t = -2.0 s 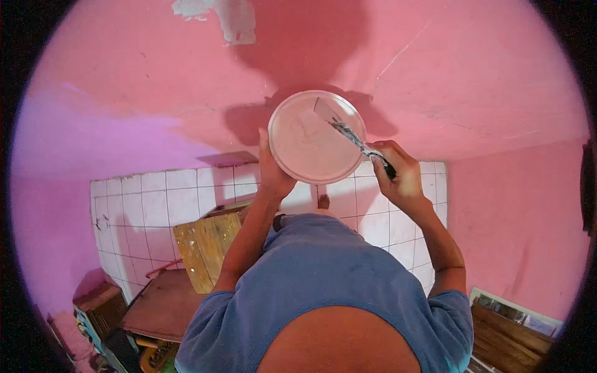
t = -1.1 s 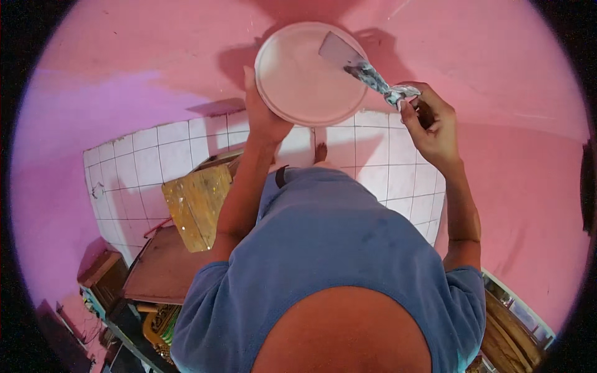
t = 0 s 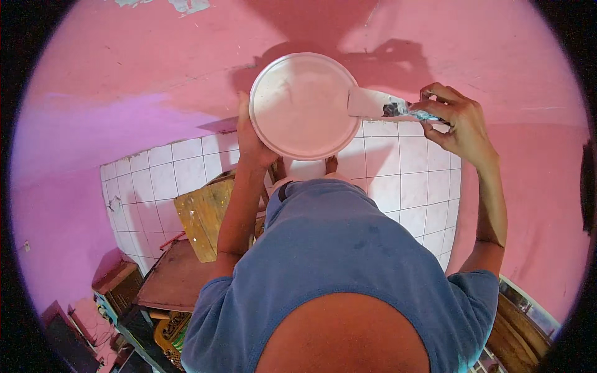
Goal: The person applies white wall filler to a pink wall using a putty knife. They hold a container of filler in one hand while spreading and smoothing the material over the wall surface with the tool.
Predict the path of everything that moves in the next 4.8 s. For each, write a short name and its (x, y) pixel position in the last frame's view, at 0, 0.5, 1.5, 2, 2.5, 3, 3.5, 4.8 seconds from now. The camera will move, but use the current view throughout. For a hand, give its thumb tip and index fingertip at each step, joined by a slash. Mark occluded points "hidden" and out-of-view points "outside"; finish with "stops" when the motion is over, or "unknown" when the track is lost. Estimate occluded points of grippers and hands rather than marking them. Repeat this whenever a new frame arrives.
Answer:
round white plastic lid with filler: (305, 106) (325, 110) (319, 84) outside hidden hidden hidden outside
putty knife with black handle: (399, 110) (379, 115) (382, 76) hidden hidden hidden hidden hidden
left hand: (239, 94)/(281, 83) (264, 78)/(305, 81) (230, 66)/(277, 44) unknown
right hand: (429, 123)/(416, 105) (405, 128)/(396, 112) (416, 96)/(420, 72) unknown

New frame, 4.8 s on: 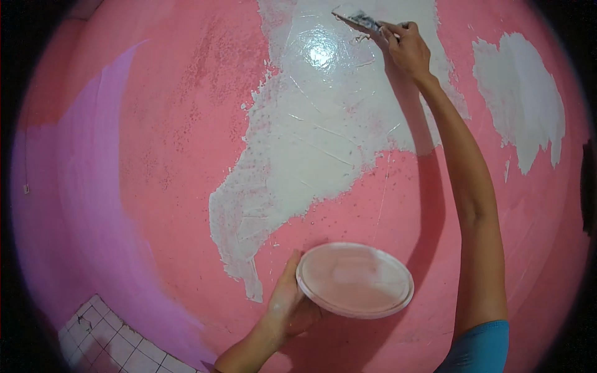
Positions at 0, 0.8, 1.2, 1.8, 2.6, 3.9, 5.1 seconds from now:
round white plastic lid with filler: (355, 280) (347, 304) (337, 310) (334, 320) (329, 332) (265, 359) (300, 335)
putty knife with black handle: (367, 23) (368, 27) (375, 59) (384, 90) hidden hidden (394, 53)
left hand: (294, 251)/(337, 252) (297, 276)/(340, 275) (285, 287)/(327, 285) unknown
right hand: (384, 30)/(383, 23) (376, 45)/(369, 31) (386, 95)/(382, 72) (393, 121)/(384, 96) (391, 50)/(385, 36) (409, 168)/(409, 155) (401, 76)/(396, 57)

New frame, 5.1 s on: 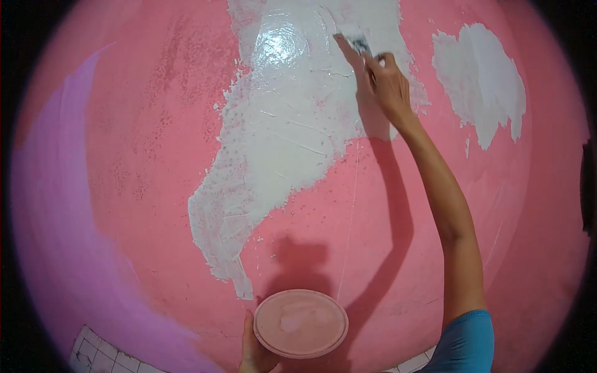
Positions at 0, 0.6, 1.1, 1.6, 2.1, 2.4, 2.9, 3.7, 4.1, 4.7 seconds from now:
putty knife with black handle: (362, 48) (364, 78) (353, 55) (342, 15) (361, 93) (349, 20) (369, 96) (350, 88) (323, 77) (327, 45)
left hand: (245, 312)/(282, 303) (250, 311)/(286, 302) (257, 308)/(291, 300) (260, 305)/(295, 297) (258, 307)/(295, 303) (263, 306)/(292, 302) (256, 308)/(289, 302) (249, 315)/(283, 308) unknown
right hand: (368, 69)/(363, 52) (371, 105)/(366, 86) (359, 76)/(354, 60) (345, 31)/(341, 16) (368, 122)/(364, 100) (353, 35)/(351, 21) (371, 125)/(370, 102) (354, 116)/(352, 92) (323, 102)/(324, 82) (328, 67)/(331, 49)

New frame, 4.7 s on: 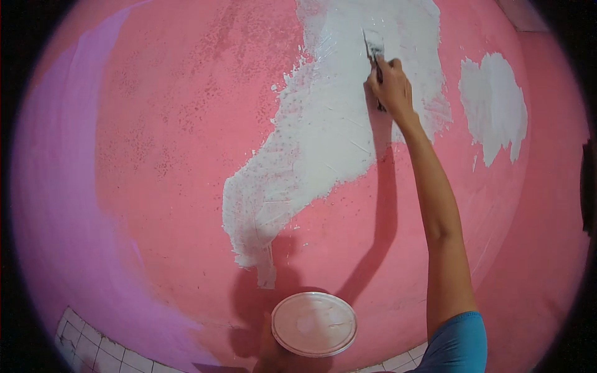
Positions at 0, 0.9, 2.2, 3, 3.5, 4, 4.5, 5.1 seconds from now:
round white plastic lid with filler: hidden hidden (311, 326) (312, 327) (312, 328) (330, 311) (359, 303) (355, 301)
putty knife with black handle: (377, 54) (362, 124) (381, 141) (395, 169) (404, 160) (396, 48) (424, 97) (401, 53)
right hand: (375, 74)/(379, 58) (362, 142)/(366, 120) (382, 165)/(383, 143) (390, 190)/(397, 170) (403, 174)/(407, 155) (411, 71)/(403, 54) (434, 114)/(429, 99) (414, 72)/(407, 59)

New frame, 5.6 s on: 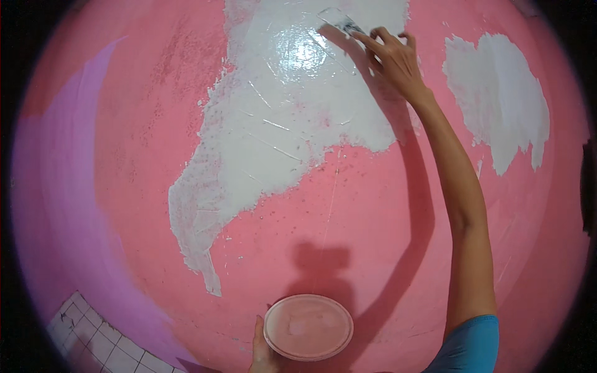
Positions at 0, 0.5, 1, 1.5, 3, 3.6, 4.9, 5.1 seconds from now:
round white plastic lid with filler: (309, 327) (314, 328) (320, 328) (320, 328) (324, 324) (331, 326) (304, 327) (303, 332)
putty knife with black handle: (351, 29) (401, 90) (363, 74) (386, 71) (398, 72) (398, 86) (354, 75) (392, 138)
right hand: (372, 53)/(357, 32) (415, 112)/(404, 93) (385, 98)/(372, 83) (402, 101)/(391, 80) (414, 101)/(404, 81) (413, 115)/(403, 96) (370, 99)/(356, 81) (404, 168)/(391, 145)

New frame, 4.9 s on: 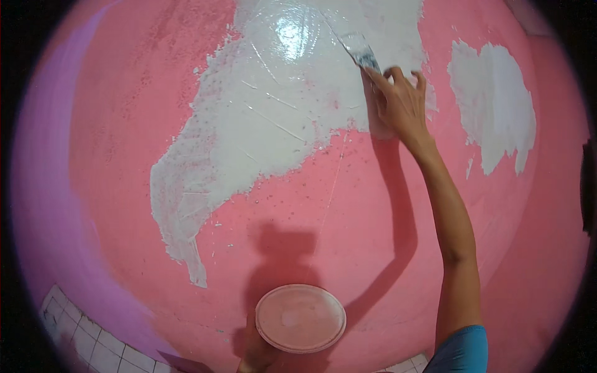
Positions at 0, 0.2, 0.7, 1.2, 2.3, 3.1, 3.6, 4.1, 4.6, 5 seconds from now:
round white plastic lid with filler: (300, 318) (299, 323) (289, 325) (260, 335) (261, 333) (261, 329) (248, 325) (250, 330) stops
putty knife with black handle: (368, 62) (397, 128) (373, 26) (342, 112) (349, 18) (367, 40) (349, 114) (328, 165) (363, 102) (373, 73)
left hand: (249, 306)/(285, 297) (249, 306)/(285, 301) (237, 305)/(275, 302) (211, 312)/(250, 312) (210, 310)/(247, 311) (215, 309)/(250, 309) (204, 303)/(243, 303) (207, 310)/(238, 307) unknown
right hand: (380, 88)/(369, 68) (405, 160)/(397, 135) (378, 52)/(376, 30) (342, 126)/(349, 102) (339, 29)/(347, 17) (361, 47)/(369, 33) (346, 143)/(351, 117) (330, 185)/(331, 158) (359, 128)/(367, 106) (366, 100)/(376, 76)

